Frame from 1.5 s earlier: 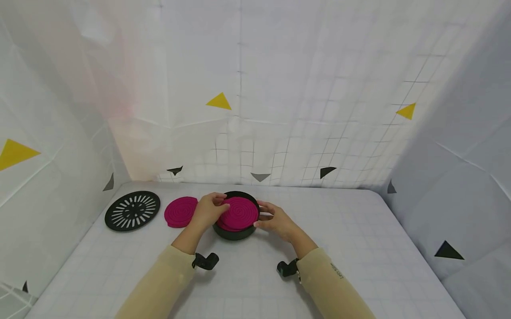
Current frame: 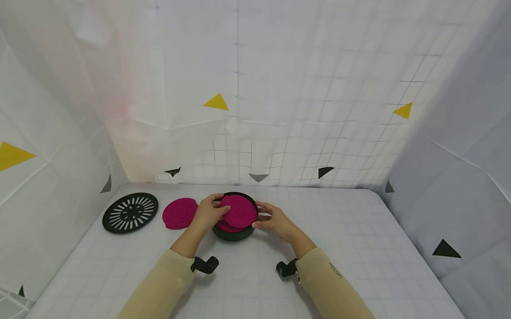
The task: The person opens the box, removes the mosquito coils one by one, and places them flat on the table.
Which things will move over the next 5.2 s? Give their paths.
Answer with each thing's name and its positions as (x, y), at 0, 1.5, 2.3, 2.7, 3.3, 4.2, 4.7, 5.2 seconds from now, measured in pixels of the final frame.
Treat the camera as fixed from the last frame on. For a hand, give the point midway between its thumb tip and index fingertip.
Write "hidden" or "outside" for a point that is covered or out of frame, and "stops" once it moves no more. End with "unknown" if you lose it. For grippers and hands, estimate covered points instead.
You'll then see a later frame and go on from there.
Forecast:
magenta mosquito coil: (238, 212) (238, 211) (235, 211) (231, 211) (220, 214) (193, 221) (183, 236) (173, 245)
left hand: (232, 201) (232, 202) (229, 201) (223, 202) (211, 207) (182, 216) (174, 228) (165, 236)

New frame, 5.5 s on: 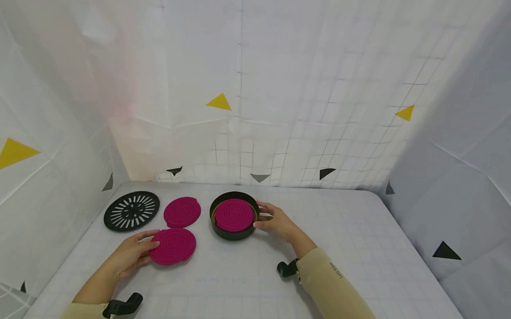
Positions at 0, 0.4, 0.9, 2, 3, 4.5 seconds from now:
left hand: (164, 237) (162, 239) (161, 242) (159, 244) (157, 241) (184, 217)

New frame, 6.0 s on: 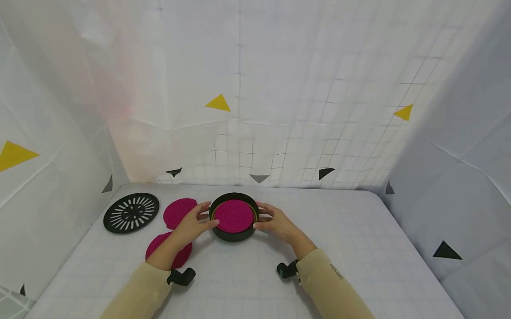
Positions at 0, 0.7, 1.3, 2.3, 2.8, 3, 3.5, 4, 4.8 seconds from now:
right hand: (260, 215) (260, 214) (260, 214) (259, 214) (259, 214) (260, 212) (255, 208) (248, 207) (243, 208)

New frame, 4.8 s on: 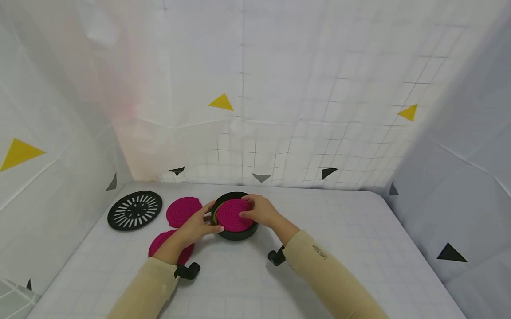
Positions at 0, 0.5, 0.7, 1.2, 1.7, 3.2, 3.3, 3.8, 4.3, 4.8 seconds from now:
magenta mosquito coil: (236, 214) (235, 215) (235, 214) (236, 214) (236, 214) (235, 212) (235, 212) (240, 207) (249, 206) (260, 204)
right hand: (245, 207) (246, 206) (246, 205) (250, 200) (248, 200) (249, 202) (249, 201) (256, 197) (267, 196) (277, 195)

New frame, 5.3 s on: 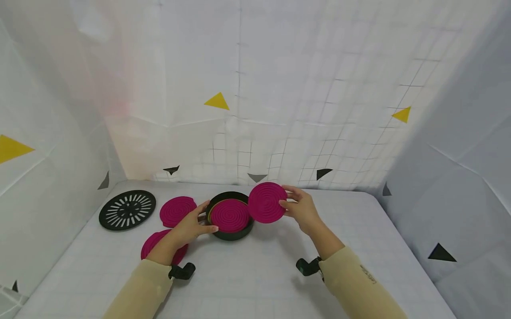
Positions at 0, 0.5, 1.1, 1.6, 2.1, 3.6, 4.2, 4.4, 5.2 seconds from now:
right hand: (285, 194) (293, 197) (295, 199) (294, 198) (293, 200) (294, 207) stops

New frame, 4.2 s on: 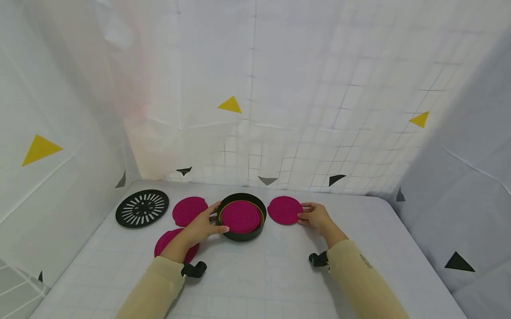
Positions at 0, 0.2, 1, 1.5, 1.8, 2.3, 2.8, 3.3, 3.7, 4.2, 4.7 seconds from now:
right hand: (305, 210) (305, 210) (306, 211) (307, 211) (307, 211) (306, 209) (302, 211) (294, 212) (284, 212) (271, 209) (263, 206)

